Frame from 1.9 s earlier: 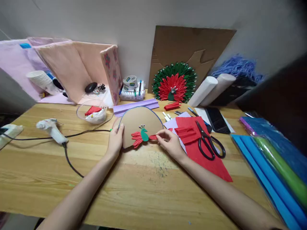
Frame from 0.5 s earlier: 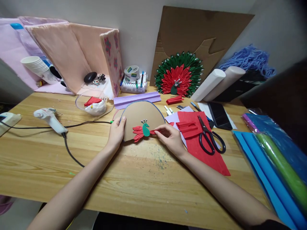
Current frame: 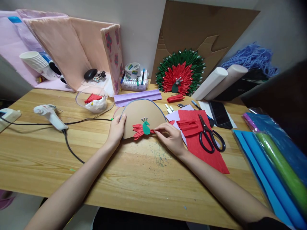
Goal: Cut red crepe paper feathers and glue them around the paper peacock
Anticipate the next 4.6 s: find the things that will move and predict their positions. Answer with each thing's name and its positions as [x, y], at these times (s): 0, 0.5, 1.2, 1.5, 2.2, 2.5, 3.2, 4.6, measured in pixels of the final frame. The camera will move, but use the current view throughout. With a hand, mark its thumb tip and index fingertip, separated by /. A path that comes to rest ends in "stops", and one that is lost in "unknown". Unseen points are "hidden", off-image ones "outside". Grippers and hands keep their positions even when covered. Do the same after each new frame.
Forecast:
cardboard fan with paper peacock: [142, 118] [143, 117] [144, 118] [145, 118] [144, 119] [143, 117] [149, 119] [143, 124]
red crepe paper feather: [153, 131] [153, 131] [153, 132] [155, 132] [155, 131] [156, 128] [166, 126] [155, 136]
left hand: [127, 114]/[130, 114] [128, 114]/[131, 114] [129, 115]/[132, 116] [130, 116]/[133, 119] [129, 116]/[131, 119] [127, 115]/[130, 117] [133, 119]/[136, 119] [131, 118]/[130, 117]
right hand: [157, 131]/[155, 131] [155, 130]/[156, 130] [156, 130]/[155, 130] [156, 130]/[156, 130] [158, 128]/[157, 129] [161, 126]/[165, 124] [158, 126]/[158, 129] [167, 127]/[166, 127]

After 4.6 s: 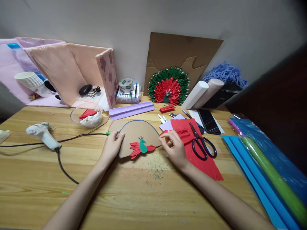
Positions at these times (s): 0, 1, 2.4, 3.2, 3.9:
left hand: [126, 132]/[126, 131] [148, 148]/[148, 149] stops
right hand: [161, 139]/[160, 139] [152, 148]/[152, 150] [153, 149]/[152, 149] [152, 148]/[151, 149] [153, 147]/[153, 148]

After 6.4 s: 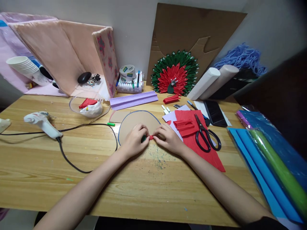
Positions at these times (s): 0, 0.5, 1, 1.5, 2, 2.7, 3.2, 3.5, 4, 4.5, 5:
cardboard fan with paper peacock: [139, 127] [139, 127] [139, 127] [139, 127] [139, 127] [139, 127] [139, 127] [139, 127] [140, 128] [138, 124] [141, 120]
left hand: [148, 137]/[149, 137] [148, 138]/[149, 138] [148, 137]/[149, 138] [149, 137]/[150, 138] [149, 138]/[149, 138] [150, 136]/[150, 139] [149, 136]/[149, 137] [149, 135]/[149, 137] [120, 122]/[119, 120] [126, 123]/[127, 125] [135, 127]/[128, 116]
right hand: [155, 137]/[154, 137] [154, 137]/[154, 138] [153, 136]/[154, 137] [153, 136]/[154, 138] [153, 137]/[154, 138] [153, 137]/[154, 138] [153, 137]/[154, 138] [153, 137]/[154, 138] [160, 129]/[160, 132] [161, 127]/[160, 124] [162, 124]/[162, 123]

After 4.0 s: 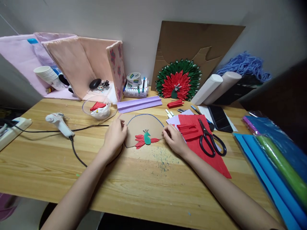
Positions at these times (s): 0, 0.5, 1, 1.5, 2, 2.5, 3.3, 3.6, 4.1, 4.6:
cardboard fan with paper peacock: [144, 130] [143, 126] [146, 122] [151, 116] [152, 116] [145, 130] [148, 128] stops
red crepe paper feather: [155, 140] [153, 139] [155, 139] [155, 132] [156, 130] [155, 143] stops
left hand: [126, 124]/[126, 123] [132, 125]/[133, 127] [140, 129]/[134, 118] [112, 115]/[121, 120] [97, 115]/[105, 118] [125, 120]/[130, 124] [132, 124]/[135, 125] [139, 131]/[137, 124] stops
right hand: [164, 132]/[164, 134] [164, 130]/[164, 127] [166, 126]/[166, 126] [171, 124]/[171, 123] [172, 123]/[170, 125] [166, 127]/[162, 126] [168, 127]/[165, 126] stops

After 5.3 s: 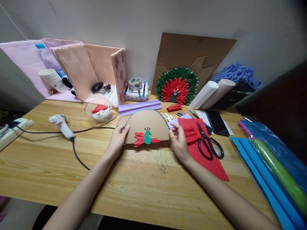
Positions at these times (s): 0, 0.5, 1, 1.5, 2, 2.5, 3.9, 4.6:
cardboard fan with paper peacock: [147, 127] [148, 121] [131, 111] [150, 120] [149, 120] [147, 120] [138, 125] [138, 125]
red crepe paper feather: [155, 141] [159, 132] [146, 116] [162, 132] [160, 132] [159, 129] hidden hidden
red crepe paper feather: hidden hidden [169, 132] hidden hidden hidden [158, 144] [155, 139]
left hand: [132, 126]/[133, 125] [133, 126]/[133, 125] [120, 120]/[120, 119] [135, 126]/[134, 125] [133, 126]/[133, 125] [132, 126]/[131, 124] [159, 136]/[157, 134] [154, 137]/[153, 132]
right hand: [170, 132]/[169, 125] [155, 140]/[153, 142] [155, 150]/[152, 154] [163, 127]/[165, 134] [162, 129]/[162, 135] [161, 131]/[162, 132] [158, 139]/[159, 137] [157, 137]/[158, 136]

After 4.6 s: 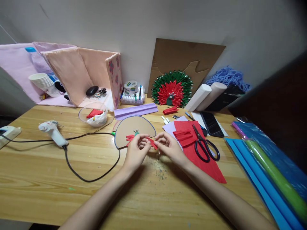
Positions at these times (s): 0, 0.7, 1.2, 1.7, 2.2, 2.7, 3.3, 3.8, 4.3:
red crepe paper feather: [153, 144] [151, 144] [153, 132] [175, 116] [173, 119] [176, 124] [173, 123] [172, 125] [177, 135]
black scissors: [203, 144] [203, 144] [203, 144] [201, 141] [212, 136] [191, 149] [204, 142] [203, 138] [211, 136]
left hand: [151, 141]/[150, 137] [154, 142]/[151, 140] [158, 129]/[155, 132] [182, 113]/[176, 116] [183, 117]/[176, 121] [186, 123]/[177, 126] [180, 119]/[174, 122] [178, 118]/[173, 122] [185, 131]/[179, 134]
right hand: [154, 142]/[156, 140] [154, 143]/[154, 142] [174, 135]/[172, 135] [200, 144]/[203, 144] [213, 132]/[200, 135] [200, 145]/[180, 153] [202, 139]/[191, 144] [203, 140]/[205, 140] [191, 138]/[188, 136]

